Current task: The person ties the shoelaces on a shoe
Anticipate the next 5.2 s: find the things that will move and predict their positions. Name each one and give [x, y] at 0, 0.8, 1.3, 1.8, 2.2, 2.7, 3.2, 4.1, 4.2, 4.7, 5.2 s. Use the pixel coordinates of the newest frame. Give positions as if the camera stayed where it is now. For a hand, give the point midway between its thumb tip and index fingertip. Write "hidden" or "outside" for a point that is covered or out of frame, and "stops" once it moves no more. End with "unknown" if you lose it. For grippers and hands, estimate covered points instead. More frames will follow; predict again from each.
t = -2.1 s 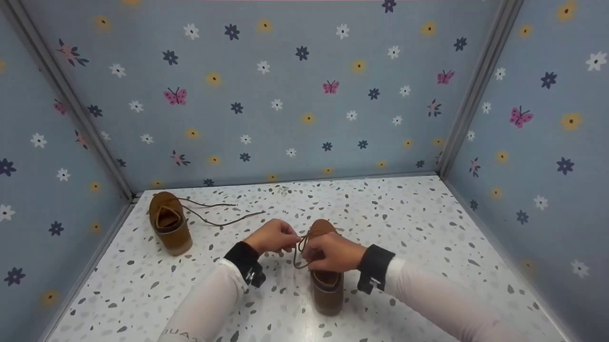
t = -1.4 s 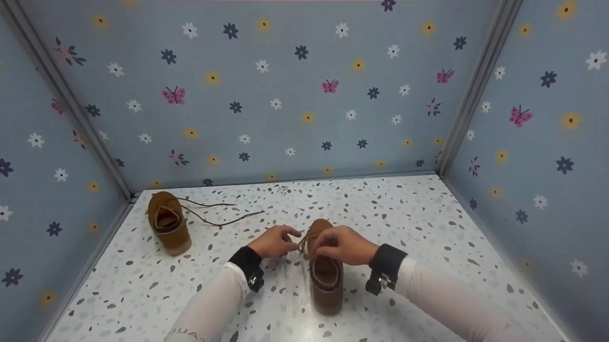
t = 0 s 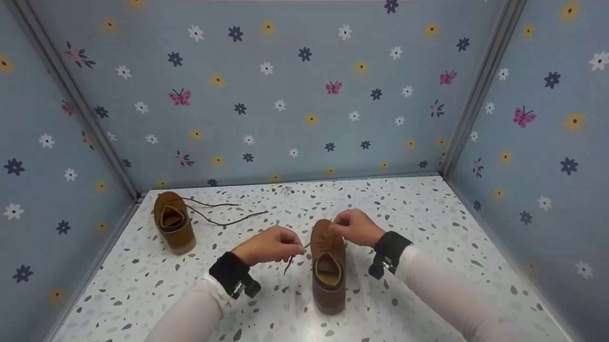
left hand: [295, 249] [331, 256] [309, 233] [316, 229] [306, 230] [302, 233] [307, 231] [304, 242] stops
right hand: [324, 225] [326, 226] [326, 227] [324, 227] [331, 230] [326, 253] [327, 250] [323, 240] stops

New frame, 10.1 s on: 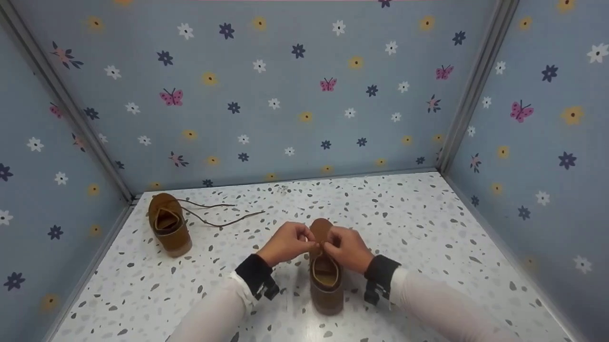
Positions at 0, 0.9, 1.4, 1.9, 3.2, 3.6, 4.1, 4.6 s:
left hand: [308, 240] [310, 241] [310, 240] [310, 241] [299, 236] [298, 234] [298, 240] [291, 246]
right hand: [321, 241] [320, 242] [325, 242] [313, 253] [339, 243] [344, 240] stops

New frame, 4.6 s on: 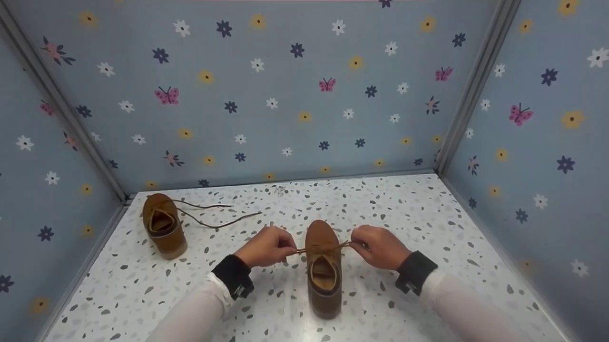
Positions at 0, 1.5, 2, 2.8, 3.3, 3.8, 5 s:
brown lace-up shoe: [324, 269] [324, 269] [324, 269] [323, 270] [324, 268] [333, 253] [381, 209]
left hand: [289, 249] [281, 258] [287, 254] [294, 252] [308, 277] [319, 259] [214, 219]
right hand: [346, 241] [355, 248] [349, 258] [324, 282] [329, 288] [334, 269] [379, 223]

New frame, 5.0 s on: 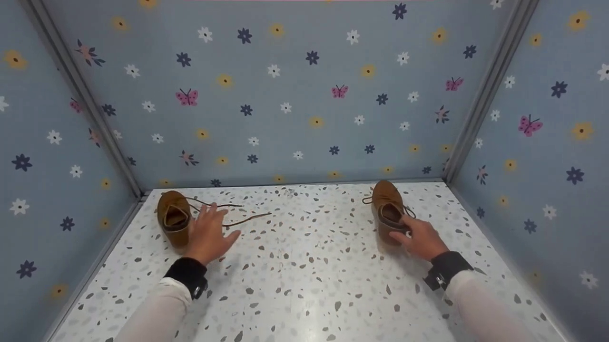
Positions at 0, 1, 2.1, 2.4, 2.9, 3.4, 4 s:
brown lace-up shoe: [389, 213] [405, 208] stops
brown lace-up shoe: [175, 220] [176, 219] [265, 214] [293, 217] [317, 225] [323, 228] [330, 244]
left hand: [226, 216] [180, 224] [260, 233] [283, 240] [305, 252] [310, 256] [306, 232]
right hand: [387, 227] [405, 213] [342, 220] [324, 223] [327, 217] [328, 218] [327, 230]

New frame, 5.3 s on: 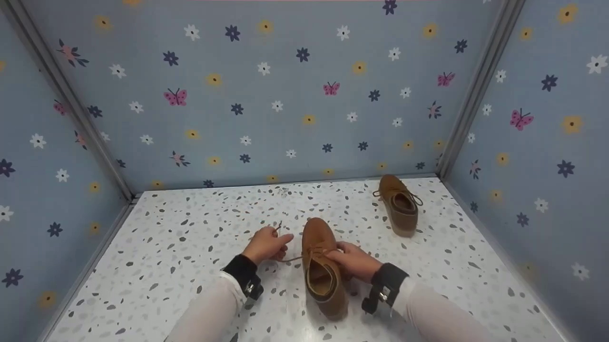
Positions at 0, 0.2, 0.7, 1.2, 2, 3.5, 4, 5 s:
left hand: [280, 233] [292, 237] [296, 234] [295, 233] [294, 239] [278, 261] [286, 272] [284, 222]
right hand: [319, 245] [314, 243] [342, 246] [340, 258] [326, 264] [370, 250] [368, 256] [363, 219]

